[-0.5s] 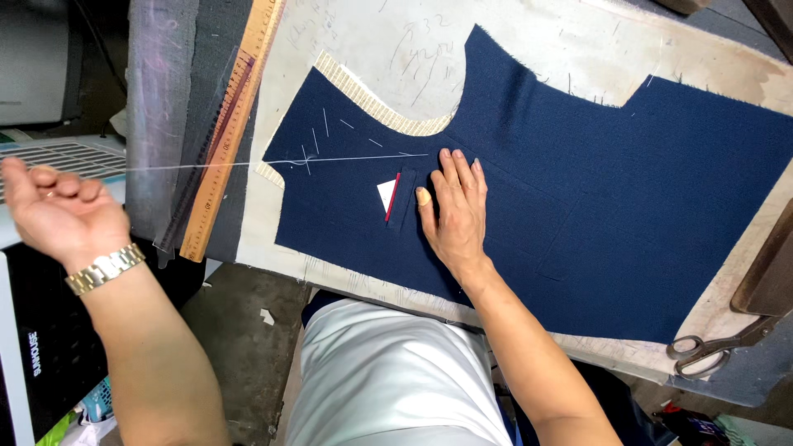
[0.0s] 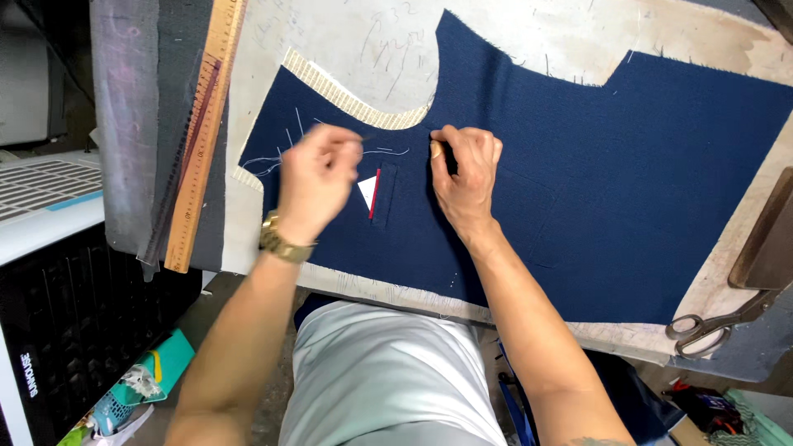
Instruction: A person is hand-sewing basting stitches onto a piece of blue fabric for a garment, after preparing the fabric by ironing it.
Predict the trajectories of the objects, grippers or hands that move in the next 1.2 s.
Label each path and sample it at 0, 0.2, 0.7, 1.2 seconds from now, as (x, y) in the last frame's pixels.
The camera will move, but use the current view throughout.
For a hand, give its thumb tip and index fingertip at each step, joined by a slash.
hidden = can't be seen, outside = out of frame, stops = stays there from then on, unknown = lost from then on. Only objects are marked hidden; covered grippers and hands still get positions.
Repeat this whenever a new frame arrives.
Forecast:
sewing needle with white thread: (368, 138) (408, 136) (411, 142) (411, 142)
left hand: (351, 148)/(356, 142) (394, 142)/(402, 139) (398, 146)/(404, 146) (401, 150)/(406, 148)
right hand: (436, 142)/(434, 132) (440, 138)/(445, 119) (434, 169)/(433, 160) (420, 183)/(428, 172)

